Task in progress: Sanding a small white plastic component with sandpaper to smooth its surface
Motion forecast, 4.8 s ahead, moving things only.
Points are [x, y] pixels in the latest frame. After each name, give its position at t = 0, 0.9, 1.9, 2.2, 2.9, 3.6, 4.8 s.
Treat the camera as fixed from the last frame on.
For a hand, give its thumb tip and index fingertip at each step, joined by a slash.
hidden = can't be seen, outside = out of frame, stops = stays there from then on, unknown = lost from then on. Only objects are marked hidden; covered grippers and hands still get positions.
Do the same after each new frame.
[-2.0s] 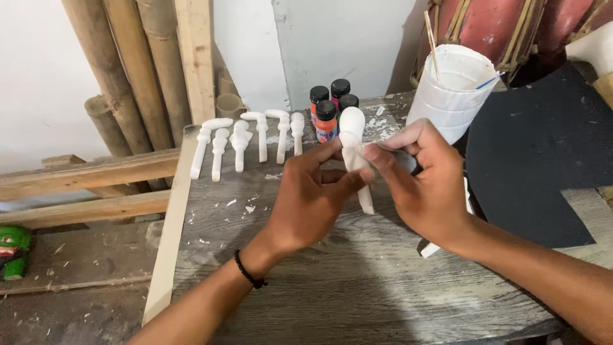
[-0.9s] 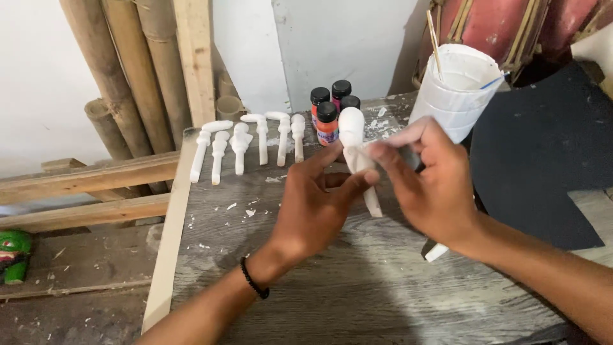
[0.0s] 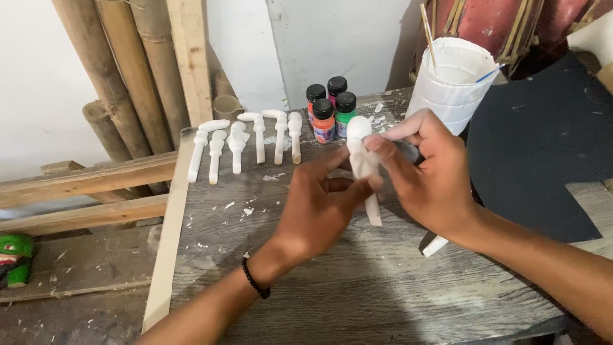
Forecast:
white figure-shaped plastic component: [363, 163] [355, 158] [351, 152] [367, 165] [359, 159] [344, 158] [345, 142]
small folded gray sandpaper: [406, 151] [403, 165] [408, 161] [418, 153] [424, 143] [391, 167] [392, 159]
left hand: [382, 180]/[376, 174] [376, 175]/[372, 154] [371, 172]/[374, 148] [382, 190]/[385, 171] [367, 173]/[379, 155] [342, 146]/[359, 159] [338, 146]/[340, 148]
right hand: [375, 144]/[389, 144] [369, 157]/[390, 154] [374, 155]/[392, 155] [386, 141]/[402, 144] [390, 135]/[406, 136] [362, 166]/[366, 136] [363, 154]/[366, 138]

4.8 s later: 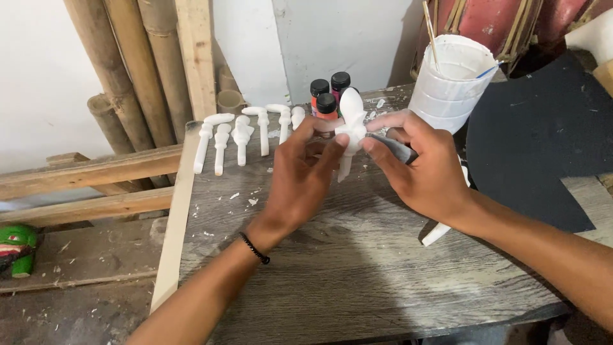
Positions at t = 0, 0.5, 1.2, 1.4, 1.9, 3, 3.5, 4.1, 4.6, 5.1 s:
white figure-shaped plastic component: [351, 132] [352, 132] [345, 135] [349, 138] [346, 138] [362, 165] [360, 162] [363, 154] [361, 150] [361, 149]
small folded gray sandpaper: [396, 149] [397, 145] [405, 144] [395, 138] [393, 142] [403, 148] [398, 144] [408, 140] [406, 137] [406, 134]
left hand: [345, 136]/[346, 138] [343, 141]/[344, 131] [360, 154]/[341, 123] [366, 158]/[345, 120] [360, 154]/[346, 126] [378, 183]/[364, 168] [372, 179]/[360, 164] [372, 171]/[367, 140] [370, 167]/[364, 139] [366, 160]/[361, 137]
right hand: [368, 144]/[370, 129] [369, 139]/[370, 126] [376, 135]/[374, 125] [404, 119]/[395, 112] [400, 123]/[395, 118] [364, 154]/[367, 144] [367, 150]/[364, 147] [372, 140]/[375, 133] [374, 131]/[373, 126] [377, 125]/[382, 124]

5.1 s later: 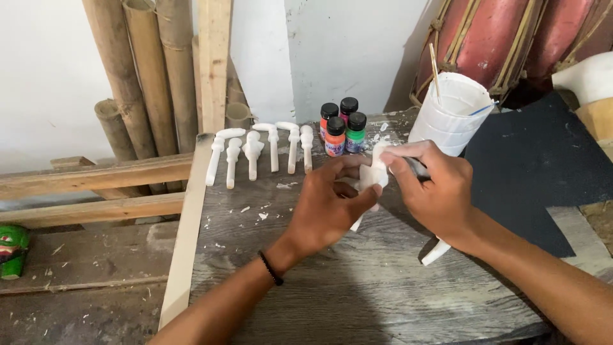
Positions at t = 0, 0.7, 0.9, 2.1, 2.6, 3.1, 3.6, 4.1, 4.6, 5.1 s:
white figure-shaped plastic component: [373, 176] [370, 181] [371, 182] [369, 196] [368, 196] [363, 183] stops
small folded gray sandpaper: [415, 167] [403, 169] [404, 170] [391, 180] [391, 181] [391, 177] [383, 174] stops
left hand: [378, 188]/[373, 164] [373, 195]/[369, 170] [380, 194]/[374, 170] [375, 200]/[376, 180] [368, 199]/[371, 184] [370, 188]/[364, 173] [367, 197]/[363, 184] stops
right hand: [389, 157]/[393, 155] [378, 159]/[380, 157] [380, 162]/[380, 162] [372, 179]/[382, 177] [372, 179]/[382, 178] [368, 173]/[391, 179] [367, 168]/[390, 189] [373, 163]/[398, 188] [371, 166]/[398, 188] [373, 167]/[393, 191]

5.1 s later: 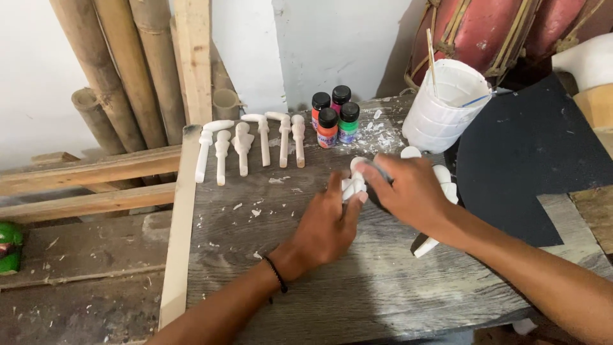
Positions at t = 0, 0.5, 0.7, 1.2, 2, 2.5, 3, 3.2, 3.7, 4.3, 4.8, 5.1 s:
small folded gray sandpaper: [378, 171] [377, 172] [383, 169] [384, 172] [381, 179] [380, 179] [381, 175] [378, 178] [386, 175] [387, 181] [402, 156] [404, 145]
left hand: [362, 196]/[355, 179] [365, 200]/[356, 183] [368, 203]/[356, 183] [365, 201]/[355, 182] [355, 196]/[357, 182] [354, 193]/[358, 178] [350, 185]/[356, 175] [357, 192]/[360, 179] [365, 206]/[357, 186] [371, 210]/[355, 189] [373, 207]/[354, 180] [361, 196]/[343, 171]
right hand: [364, 164]/[384, 188] [357, 169]/[387, 186] [363, 164]/[391, 180] [364, 167]/[395, 187] [359, 170]/[392, 194] [359, 170]/[393, 195] [361, 169]/[395, 194] [360, 169]/[389, 193] [360, 170]/[394, 186] [364, 176]/[396, 189] [400, 146]/[417, 172] [397, 151]/[403, 136]

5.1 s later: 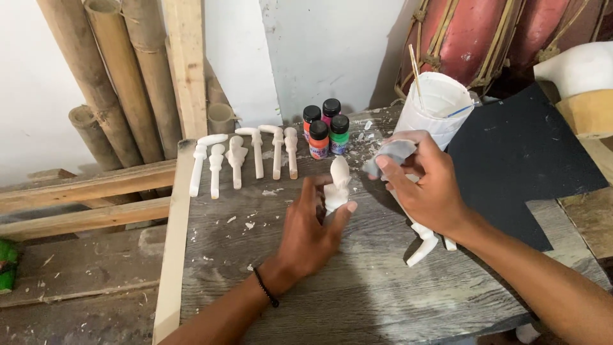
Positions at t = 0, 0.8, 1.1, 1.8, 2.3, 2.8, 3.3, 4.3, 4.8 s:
white figure-shaped plastic component: [337, 192] [317, 196] [321, 203] [321, 199] [310, 192] [308, 189] [307, 193] [314, 199] [317, 195]
small folded gray sandpaper: [390, 155] [357, 189] [356, 192] [362, 195] [362, 197] [357, 192] [361, 191] [358, 197] [364, 196]
left hand: [350, 206]/[332, 182] [337, 199]/[319, 181] [347, 205]/[330, 181] [343, 196]/[333, 182] [335, 193]/[325, 193] [343, 192]/[327, 184] [336, 195]/[318, 185] [337, 198]/[323, 191] [340, 195]/[324, 184]
right hand: [383, 161]/[389, 146] [356, 197]/[365, 201] [354, 202]/[364, 206] [354, 203]/[361, 191] [353, 194]/[349, 184] [363, 183]/[355, 190] [384, 185]/[359, 179] [348, 197]/[344, 186] [354, 193]/[351, 190]

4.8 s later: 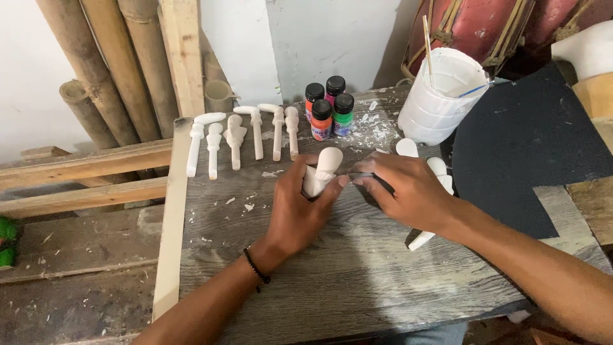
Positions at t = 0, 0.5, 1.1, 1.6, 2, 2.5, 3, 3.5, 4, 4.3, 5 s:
white figure-shaped plastic component: [320, 176] [319, 176] [329, 180] [339, 190] [343, 189] [343, 191] [343, 193] [343, 192] [343, 190] [346, 187] [345, 182]
small folded gray sandpaper: [369, 178] [362, 177] [368, 168] [371, 176] [377, 168] [379, 173] [372, 178] [375, 174] [373, 188] [372, 177] [369, 173]
left hand: [344, 177]/[327, 165] [344, 178]/[329, 167] [343, 192]/[332, 168] [346, 203]/[343, 174] [348, 204]/[345, 175] [348, 206]/[345, 179] [349, 206]/[348, 179] [348, 207]/[346, 180] [349, 207]/[349, 186] [362, 198]/[356, 171] [356, 183]/[357, 172]
right hand: [358, 175]/[355, 171] [359, 178]/[353, 172] [370, 170]/[365, 169] [363, 175]/[377, 182] [367, 166]/[384, 173] [362, 175]/[377, 169] [355, 181]/[371, 176] [357, 180]/[373, 171] [356, 186]/[370, 181] [360, 178]/[373, 173] [359, 175]/[373, 174]

